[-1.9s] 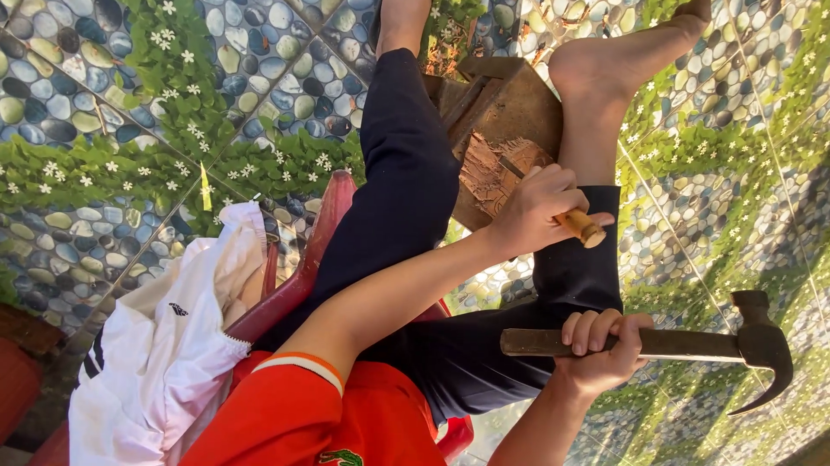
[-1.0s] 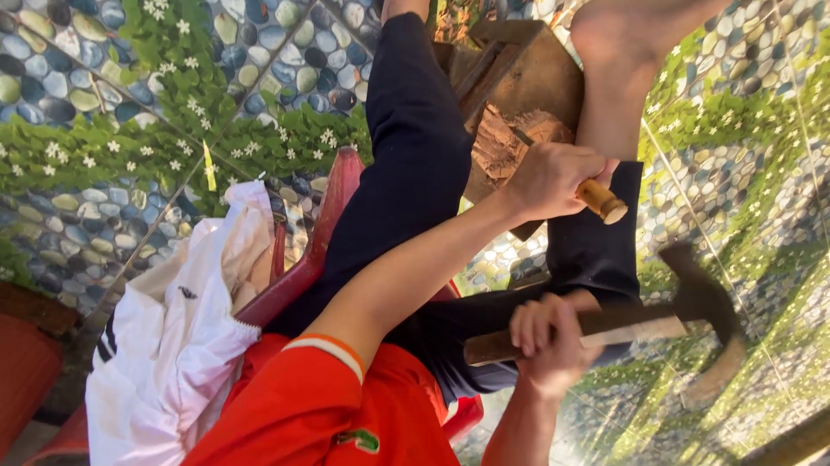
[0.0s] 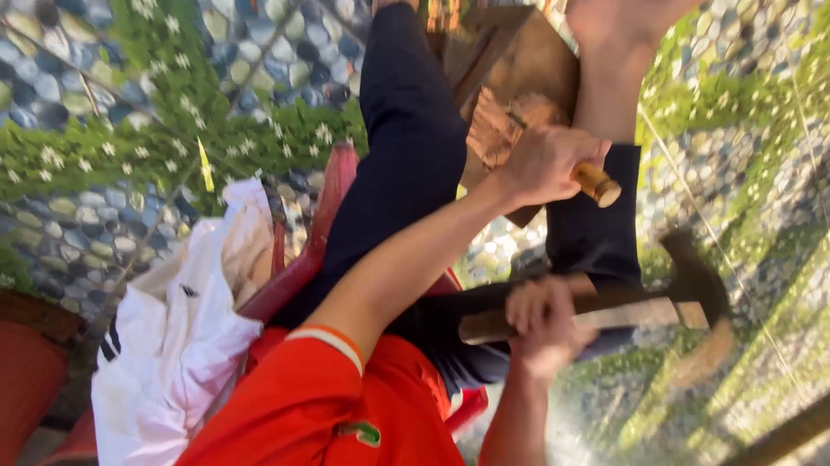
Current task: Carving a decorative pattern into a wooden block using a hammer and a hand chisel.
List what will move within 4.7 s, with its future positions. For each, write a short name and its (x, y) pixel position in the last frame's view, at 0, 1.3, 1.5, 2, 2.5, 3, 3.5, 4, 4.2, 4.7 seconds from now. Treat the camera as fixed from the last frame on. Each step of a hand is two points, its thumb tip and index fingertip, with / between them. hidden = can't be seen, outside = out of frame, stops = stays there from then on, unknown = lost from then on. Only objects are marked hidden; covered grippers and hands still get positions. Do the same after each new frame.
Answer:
claw hammer with wooden handle: (620, 312) (671, 354) (588, 272) (599, 304) (636, 354) (629, 309) (685, 316) (681, 314) stops
wood-handled chisel: (568, 162) (567, 160) (573, 159) (571, 156) (566, 153) (544, 175) (487, 66) (489, 23) (490, 42) (461, 69)
left hand: (607, 154)/(586, 169) (592, 153)/(578, 165) (579, 160)/(587, 167) (589, 157)/(588, 164) (594, 154)/(578, 163) (589, 177)/(553, 183) (524, 91)/(505, 67) (507, 45)/(511, 32) (510, 49)/(536, 34) (470, 89)/(478, 75)
right hand: (559, 282)/(554, 288) (605, 318)/(578, 332) (568, 288)/(551, 289) (577, 301)/(567, 312) (588, 306)/(550, 318) (588, 289)/(579, 307) (659, 300)/(643, 317) stops

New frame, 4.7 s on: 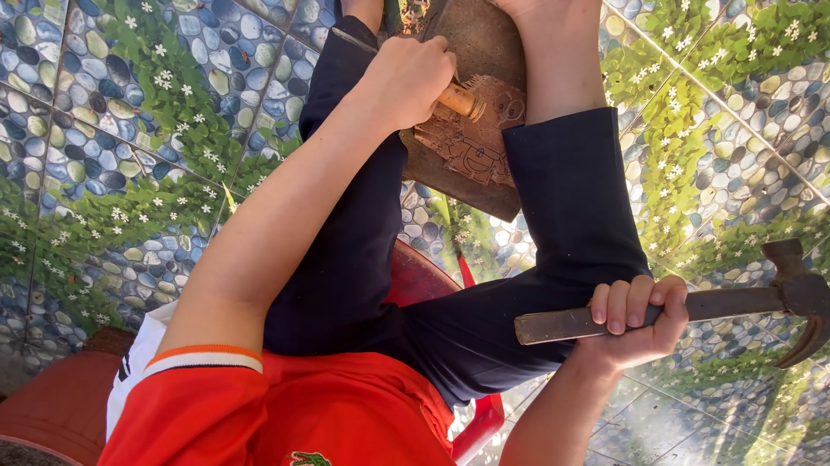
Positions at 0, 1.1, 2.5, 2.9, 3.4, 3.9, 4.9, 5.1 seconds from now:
claw hammer with wooden handle: (703, 306) (703, 305) (698, 301) (530, 241) (614, 243) (610, 258) (600, 265) (616, 278)
wood-handled chisel: (418, 75) (435, 42) (500, 72) (501, 92) (487, 105) (478, 92) (482, 102) (484, 103)
left hand: (433, 92)/(437, 77) (479, 37)/(445, 51) (550, 88)/(499, 94) (551, 121)/(503, 117) (533, 123)/(480, 118) (530, 105)/(470, 103) (539, 109)/(475, 112) (541, 114)/(476, 115)
right hand: (675, 289)/(654, 308) (669, 289)/(651, 308) (654, 276)/(631, 306) (497, 250)/(502, 281) (504, 239)/(517, 279) (524, 260)/(527, 290) (511, 271)/(511, 296) (519, 278)/(522, 305)

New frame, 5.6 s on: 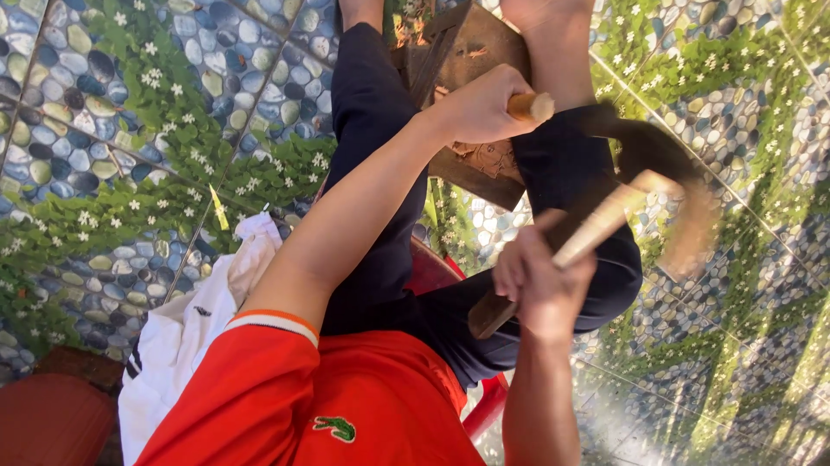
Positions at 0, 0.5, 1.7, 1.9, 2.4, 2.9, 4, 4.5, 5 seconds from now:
claw hammer with wooden handle: (599, 220) (553, 233) (548, 234) (559, 255) (550, 256) (656, 283) (615, 271) (692, 269) (682, 275)
wood-handled chisel: (503, 105) (508, 108) (511, 128) (504, 131) (499, 133) (495, 169) (506, 115) (489, 161) (516, 152)
left hand: (540, 118)/(496, 110) (541, 123)/(499, 121) (532, 131)/(524, 138) (534, 133)/(517, 139) (531, 131)/(512, 138) (510, 169)/(508, 179) (535, 118)/(522, 130) (518, 167)/(507, 175) (557, 150)/(517, 164)
right hand: (533, 234)/(534, 248) (492, 222)/(501, 245) (554, 270)/(560, 278) (501, 240)/(499, 258) (506, 242)/(501, 265) (602, 259)/(595, 280) (526, 232)/(522, 255) (636, 246)/(626, 276) (644, 257)/(634, 282)

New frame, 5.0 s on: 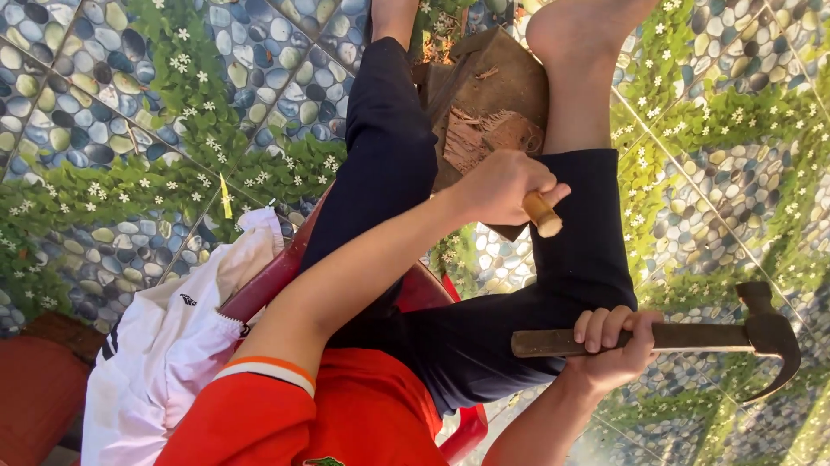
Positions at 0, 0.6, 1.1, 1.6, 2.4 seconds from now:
claw hammer with wooden handle: (677, 338) (659, 314) (592, 265) (606, 284) (614, 311)
wood-handled chisel: (521, 188) (519, 166) (527, 157) (523, 188) (523, 163)
left hand: (562, 192)/(520, 199) (565, 152)/(530, 176) (559, 129)/(541, 160) (547, 185)/(529, 195) (529, 178)/(532, 181)
right hand: (640, 313)/(626, 337) (615, 296)/(605, 318) (544, 265)/(541, 295) (553, 276)/(542, 297) (552, 291)/(542, 314)

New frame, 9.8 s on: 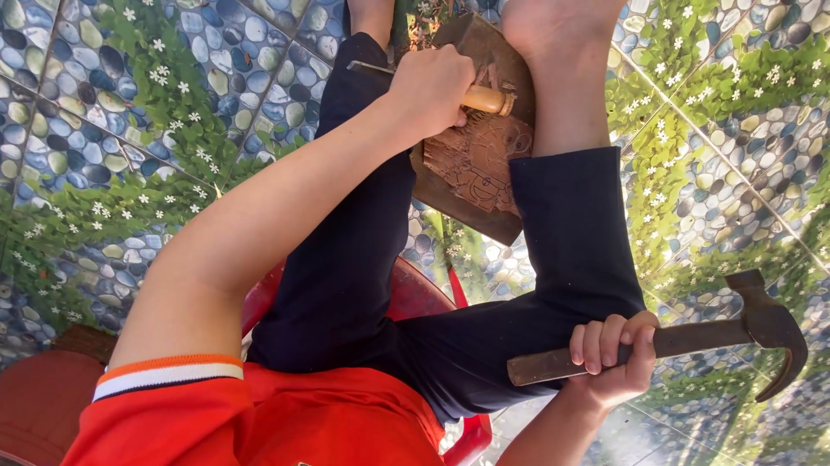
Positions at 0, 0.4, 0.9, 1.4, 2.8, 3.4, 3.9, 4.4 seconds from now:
claw hammer with wooden handle: (680, 340) (674, 328) (673, 335) (673, 331) (565, 302) (536, 346) (542, 333) (538, 359)
wood-handled chisel: (441, 89) (495, 41) (458, 45) (423, 72) (500, 162) (498, 158) (485, 154) (521, 156)
left hand: (460, 118)/(457, 88) (560, 68)/(500, 87) (500, 26)/(497, 28) (457, 25)/(431, 82) (545, 131)/(520, 175) (539, 133)/(522, 166) (519, 135)/(497, 165) (550, 147)/(542, 160)
right hand: (646, 328)/(625, 347) (642, 318)/(621, 337) (642, 322)/(620, 341) (640, 318)/(620, 339) (502, 299)/(494, 332) (480, 323)/(467, 352) (476, 307)/(472, 350) (485, 310)/(475, 343)

